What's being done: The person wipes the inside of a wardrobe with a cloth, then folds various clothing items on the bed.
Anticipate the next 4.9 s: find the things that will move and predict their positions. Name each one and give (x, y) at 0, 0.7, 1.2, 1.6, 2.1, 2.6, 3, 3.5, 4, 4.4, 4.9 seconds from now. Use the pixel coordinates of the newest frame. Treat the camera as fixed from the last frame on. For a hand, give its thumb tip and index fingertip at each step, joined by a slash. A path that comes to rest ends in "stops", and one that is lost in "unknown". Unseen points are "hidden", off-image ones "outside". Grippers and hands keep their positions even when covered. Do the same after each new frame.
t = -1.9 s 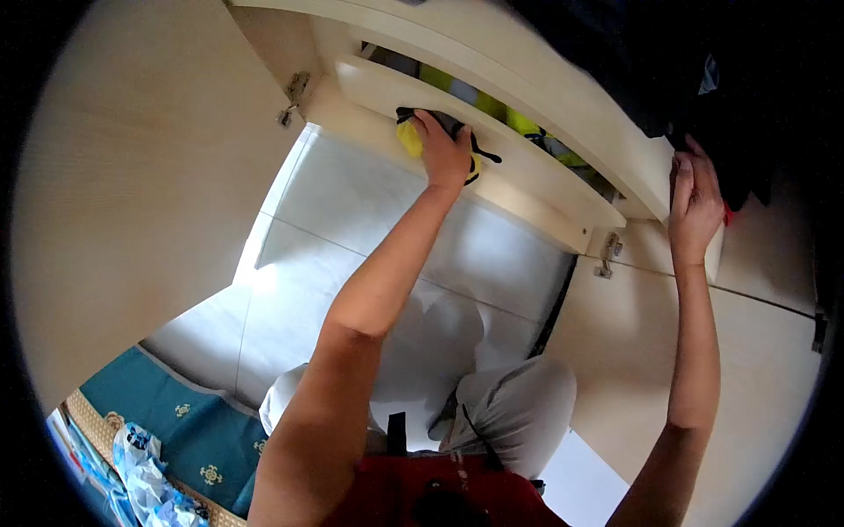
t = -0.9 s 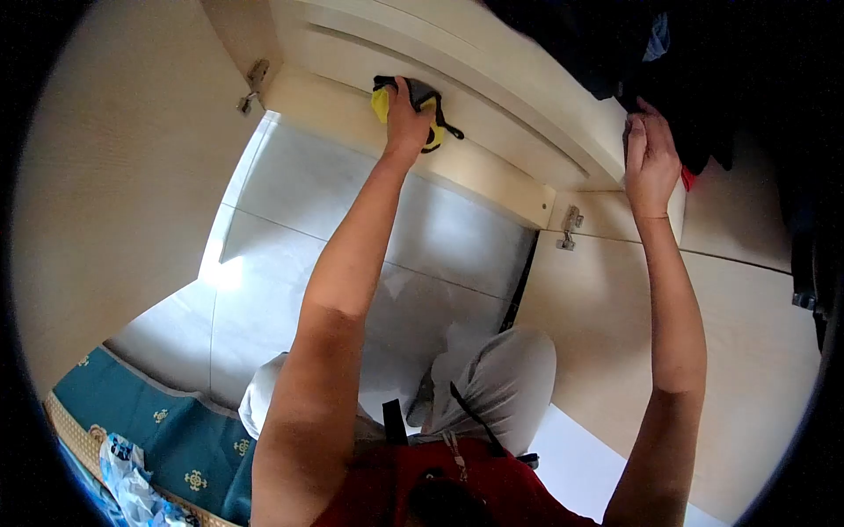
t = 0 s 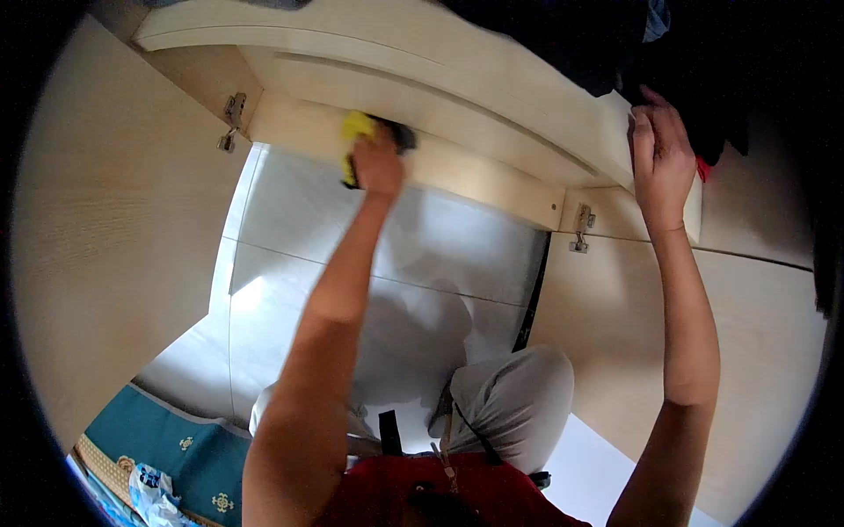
yellow and grey cleaning cloth: (371, 138) (408, 146) (448, 167) (545, 196) (551, 200) (560, 236) (549, 198) (530, 201) (524, 213) (302, 199) (273, 297)
left hand: (389, 149)/(380, 123) (414, 159)/(408, 139) (457, 180)/(457, 160) (555, 215)/(555, 199) (564, 214)/(561, 205) (563, 238)/(554, 229) (561, 215)/(565, 198) (533, 218)/(541, 201) (527, 231)/(532, 222) (301, 191)/(301, 185) (238, 312)/(260, 284)
right hand: (644, 115)/(641, 113) (642, 120)/(636, 108) (650, 123)/(648, 122) (649, 125)/(649, 121) (646, 118)/(651, 124) (657, 136)/(660, 134) (646, 118)/(648, 119) (652, 123)/(654, 124) (646, 123)/(646, 111) (657, 119)/(655, 110) (594, 210)/(634, 170)

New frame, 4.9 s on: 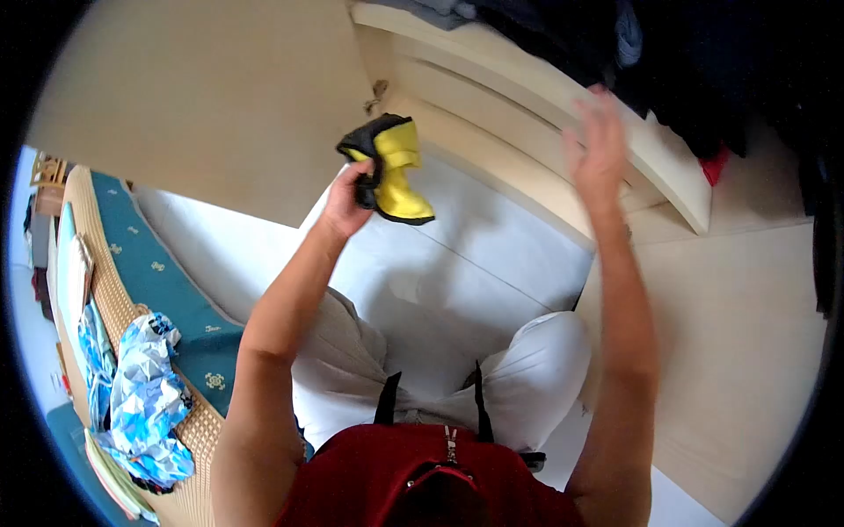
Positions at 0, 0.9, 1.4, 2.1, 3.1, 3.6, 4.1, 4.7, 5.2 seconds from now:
yellow and grey cleaning cloth: (390, 165) (206, 82) (298, 130) (302, 219) (633, 206) (484, 108) (513, 122) (764, 280) (613, 326)
light wooden wardrobe door: (204, 99) (168, 75) (191, 95) (219, 83) (239, 119) (296, 113) stops
left hand: (367, 161)/(384, 157) (80, 163)/(100, 127) (101, 154)/(120, 139) (107, 159)/(117, 142) (103, 161)/(108, 144) (100, 157)/(98, 135) (100, 153)/(98, 138) (139, 152)/(127, 148) (128, 170)/(122, 166)
right hand: (570, 130)/(578, 100) (197, 130)/(193, 69) (292, 133)/(315, 110) (301, 210)/(297, 206) (628, 213)/(633, 191) (474, 116)/(473, 103) (512, 134)/(505, 116) (755, 272)/(759, 269) (600, 333)/(606, 325)

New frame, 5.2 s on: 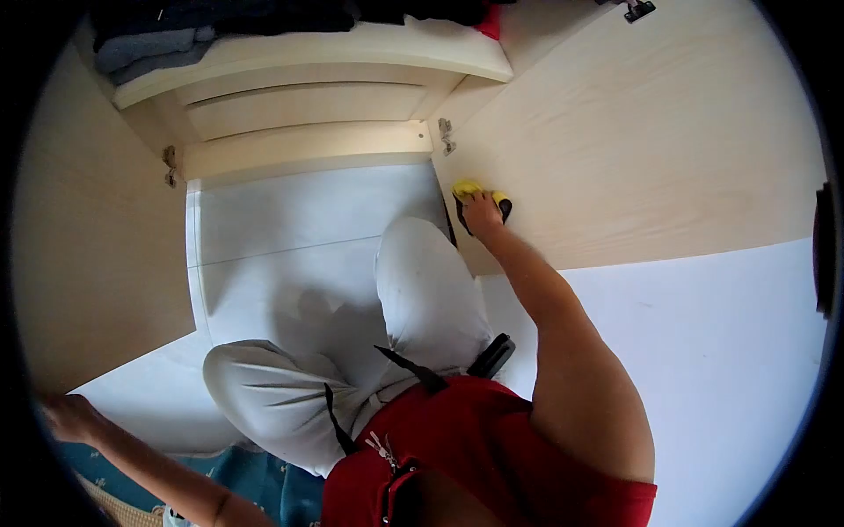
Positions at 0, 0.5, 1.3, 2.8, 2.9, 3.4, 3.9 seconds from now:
yellow and grey cleaning cloth: (477, 202) (479, 97) (439, 156) (405, 171) (403, 156) (372, 142) (392, 139)
right hand: (470, 216)/(471, 205) (469, 106)/(469, 90) (429, 167)/(426, 153) (406, 169)/(410, 156) (406, 155)/(409, 140) (363, 139)/(362, 129) (384, 135)/(388, 121)

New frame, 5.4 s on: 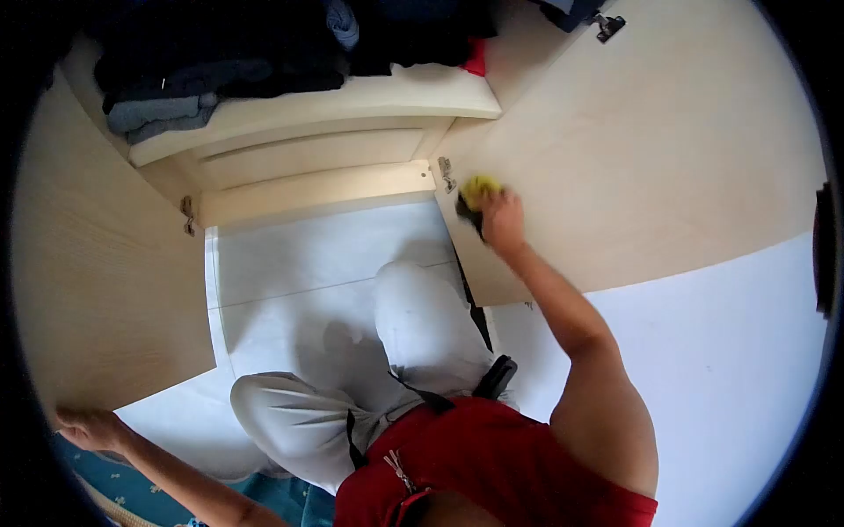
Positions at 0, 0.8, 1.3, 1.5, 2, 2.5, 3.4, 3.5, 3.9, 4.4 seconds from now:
yellow and grey cleaning cloth: (477, 199) (325, 122) (337, 118) (270, 138) (523, 103) (501, 201) (480, 278) (472, 248) (406, 218) (278, 313)
light wooden wardrobe door: (103, 270) (83, 270) (90, 292) (109, 292) (123, 287) (123, 287) (128, 301) (120, 305) (93, 328) (72, 298)
left hand: (60, 407)/(57, 395) (62, 401)/(60, 394) (60, 400)/(62, 391) (60, 400)/(58, 384) (69, 393)/(70, 389) (77, 398)/(77, 397) (64, 388)/(62, 405) (62, 401)/(59, 399) unknown
right hand: (485, 209)/(482, 197) (339, 143)/(315, 109) (344, 144)/(324, 109) (282, 153)/(255, 127) (507, 113)/(510, 102) (493, 210)/(498, 202) (478, 291)/(473, 282) (467, 257)/(465, 252) (409, 211)/(395, 202) (284, 308)/(267, 285)

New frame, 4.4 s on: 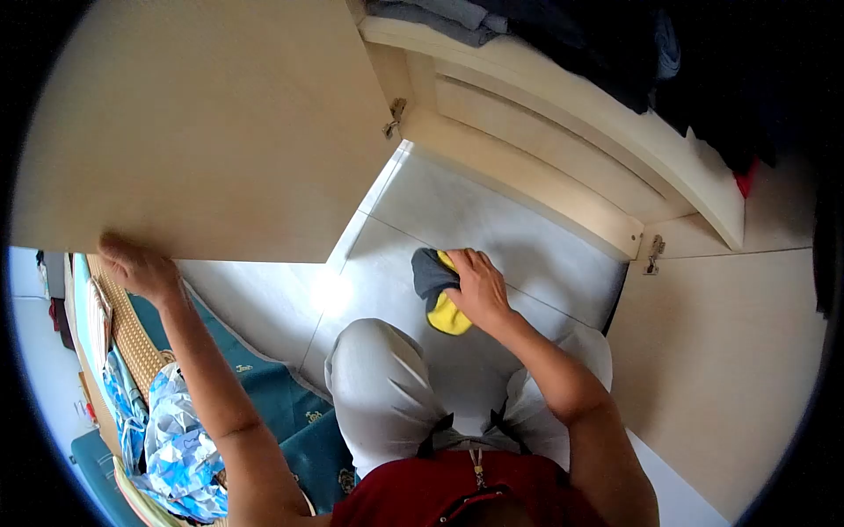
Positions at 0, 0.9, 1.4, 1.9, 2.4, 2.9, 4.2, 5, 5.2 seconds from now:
yellow and grey cleaning cloth: (442, 287) (443, 339) (547, 459) outside hidden hidden hidden hidden hidden
light wooden wardrobe door: (198, 138) (238, 158) (186, 135) hidden hidden hidden hidden hidden hidden
light wooden wardrobe door with round floral ornament: (719, 362) (719, 362) (719, 362) hidden hidden hidden hidden (751, 216) (751, 216)
left hand: (104, 241)/(112, 212) (106, 261)/(112, 241) (115, 258)/(122, 238) unknown
right hand: (451, 286)/(451, 253) (466, 324)/(461, 323) (567, 458)/(568, 447) outside unknown

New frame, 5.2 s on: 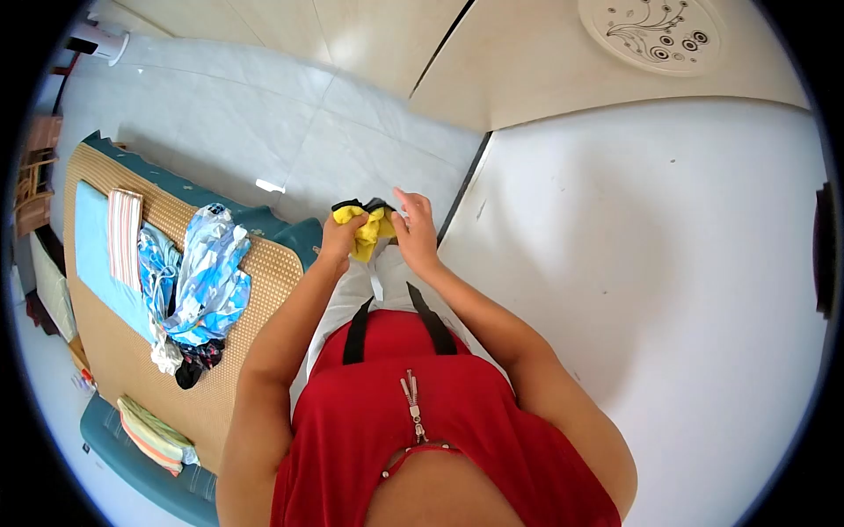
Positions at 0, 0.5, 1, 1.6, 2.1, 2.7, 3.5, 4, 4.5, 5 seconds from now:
yellow and grey cleaning cloth: (368, 227) (340, 221) (358, 224) (370, 213) (357, 212) (268, 209) (171, 193) (132, 217) (107, 234) (103, 226)
small black rectangular device: (455, 253) (455, 253) (455, 253) (419, 193) (406, 188) (359, 266) hidden hidden hidden hidden
left hand: (366, 213)/(360, 209) (341, 213)/(334, 212) (355, 224)/(348, 219) (369, 211)/(360, 208) (355, 211)/(347, 208) (264, 209)/(254, 206) (162, 189)/(164, 199) (122, 217)/(128, 225) (100, 236)/(106, 240) (95, 231)/(103, 239)
right hand: (395, 214)/(398, 191) (421, 236)/(425, 233) (416, 244)/(422, 242) (413, 235)/(420, 234) (415, 237)/(419, 236) (435, 300)/(438, 293) unknown

